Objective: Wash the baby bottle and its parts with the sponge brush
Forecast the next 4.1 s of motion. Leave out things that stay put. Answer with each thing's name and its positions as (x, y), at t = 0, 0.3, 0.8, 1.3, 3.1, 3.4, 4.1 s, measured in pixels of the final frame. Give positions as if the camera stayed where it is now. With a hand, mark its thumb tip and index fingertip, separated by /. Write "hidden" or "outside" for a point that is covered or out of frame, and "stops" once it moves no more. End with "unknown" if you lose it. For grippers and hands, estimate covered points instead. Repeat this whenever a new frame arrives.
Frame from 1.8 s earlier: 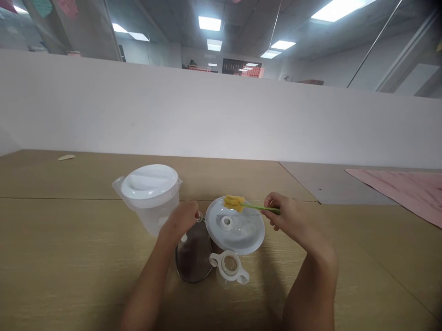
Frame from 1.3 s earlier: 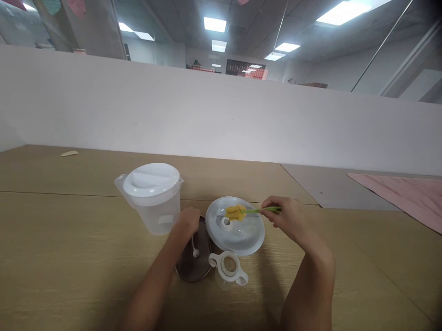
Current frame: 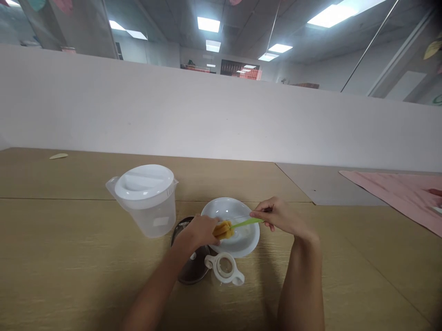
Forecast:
yellow sponge brush with green handle: (240, 224) (241, 224) (253, 205) (259, 194) (269, 192) (257, 196) (267, 188)
white bottle collar ring: hidden hidden (213, 206) (212, 190) (218, 193) (219, 193) (226, 201)
left hand: (219, 245)/(220, 229) (220, 244)/(223, 223) (214, 213)/(219, 198) (213, 195)/(217, 183) (221, 201)/(217, 184) (224, 201)/(220, 186) (228, 209)/(226, 191)
right hand: (250, 214)/(258, 225) (251, 214)/(257, 224) (268, 198)/(271, 208) (286, 182)/(284, 186) (296, 184)/(296, 188) (281, 181)/(281, 185) (299, 177)/(295, 182)

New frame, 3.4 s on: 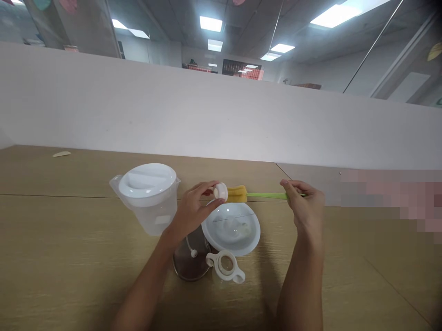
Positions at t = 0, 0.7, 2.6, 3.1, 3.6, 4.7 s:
yellow sponge brush with green handle: (258, 195) (268, 188) (274, 203) (292, 202) (277, 197) (274, 195)
white bottle collar ring: (221, 192) (228, 200) (195, 233) hidden hidden hidden
clear silicone bottle nipple: (243, 228) (243, 228) (244, 228) (239, 209) (228, 194) (224, 191)
left hand: (225, 200)/(222, 185) (229, 207)/(228, 190) (243, 237)/(249, 239) (245, 217)/(240, 210) (231, 196)/(232, 182) (220, 190)/(221, 189)
right hand: (282, 180)/(282, 185) (300, 177)/(296, 181) (295, 183)/(294, 190) (328, 187)/(328, 192) (307, 181)/(307, 186) (313, 180)/(310, 184)

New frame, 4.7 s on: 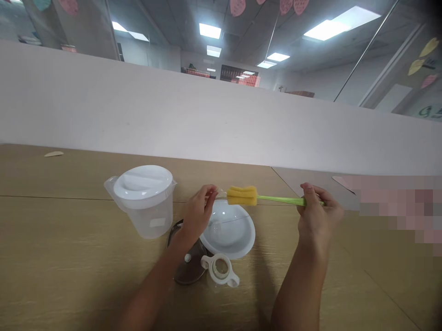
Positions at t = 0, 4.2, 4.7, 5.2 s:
clear silicone bottle nipple: (220, 194) (188, 253) stops
clear plastic bottle cap: (218, 226) (218, 226) (218, 226) (223, 234)

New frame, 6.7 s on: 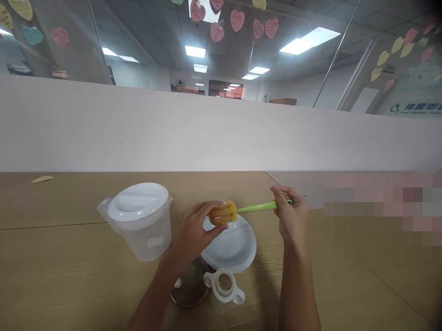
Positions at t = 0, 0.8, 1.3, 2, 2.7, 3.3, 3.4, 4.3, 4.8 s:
yellow sponge brush with green handle: (249, 209) (256, 202) (253, 197) (256, 206) (251, 216) (259, 196) (263, 197) (266, 199) (260, 201)
clear plastic bottle cap: (218, 216) (218, 208) (218, 211) (218, 208) (218, 212) (212, 220) (206, 230) (191, 260) (191, 260)
left hand: (226, 224)/(225, 205) (216, 218)/(217, 194) (219, 221)/(211, 195) (221, 217)/(217, 200) (218, 222)/(216, 201) (217, 227)/(214, 210) (209, 237)/(209, 226) (198, 270)/(188, 251) (198, 268)/(189, 251)
right hand: (273, 187)/(273, 192) (284, 187)/(284, 192) (284, 184)/(282, 190) (279, 189)/(280, 194) (272, 194)/(273, 198) (286, 186)/(286, 191) (293, 187)/(293, 192) (292, 191)/(294, 194) (283, 189)/(285, 193)

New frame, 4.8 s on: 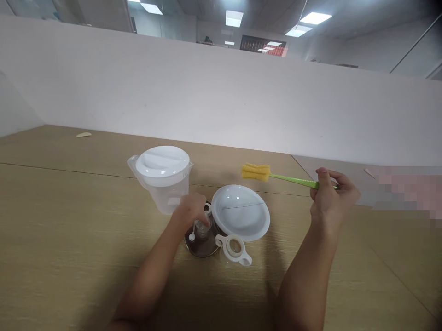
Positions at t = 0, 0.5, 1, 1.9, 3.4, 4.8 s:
yellow sponge brush with green handle: (285, 178) (290, 178) (291, 179) (292, 180) (289, 179) (294, 182)
clear plastic bottle cap: (203, 220) (200, 216) (203, 218) (204, 238) (206, 244) (206, 244)
left hand: (210, 227)/(202, 212) (194, 218)/(206, 206) (210, 216)/(199, 210) (203, 244)/(208, 227) (232, 277)/(230, 316) (213, 216)/(211, 214)
right hand: (319, 169)/(320, 174) (327, 172)/(327, 175) (328, 172)/(329, 175) (329, 174)/(330, 177) (324, 175)/(324, 178) (332, 175)/(331, 178)

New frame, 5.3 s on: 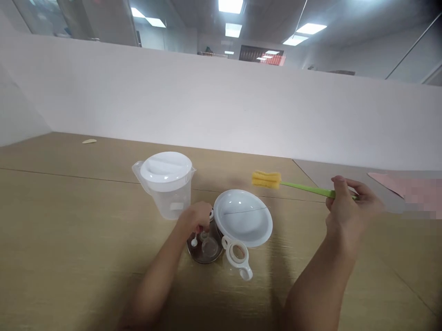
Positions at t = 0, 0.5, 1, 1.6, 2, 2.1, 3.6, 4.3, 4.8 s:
yellow sponge brush with green handle: (297, 186) (296, 186) (296, 187) (298, 188) (294, 188) (294, 188) (322, 195) (289, 204) (267, 201)
white bottle collar ring: (211, 214) (209, 214) (207, 215) (206, 230) (207, 232) (207, 232) (207, 238) (207, 238) hidden
clear baby bottle with white handles: (237, 256) (237, 256) (237, 256) (237, 256) (237, 256) (237, 256) (245, 206) (231, 194) (241, 199)
left hand: (206, 232)/(206, 230) (207, 220)/(207, 224) (205, 221)/(204, 226) (208, 229)/(206, 232) (207, 229)/(204, 228) (207, 227)/(205, 229) (249, 220)/(253, 195) (238, 204)/(241, 185) (237, 203)/(248, 188)
right hand: (335, 179)/(337, 182) (334, 178)/(335, 181) (333, 178)/(335, 182) (331, 179)/(335, 183) (330, 179)/(333, 182) (330, 179)/(334, 182) (388, 191)/(376, 196) (330, 190)/(318, 194) (303, 182)/(290, 187)

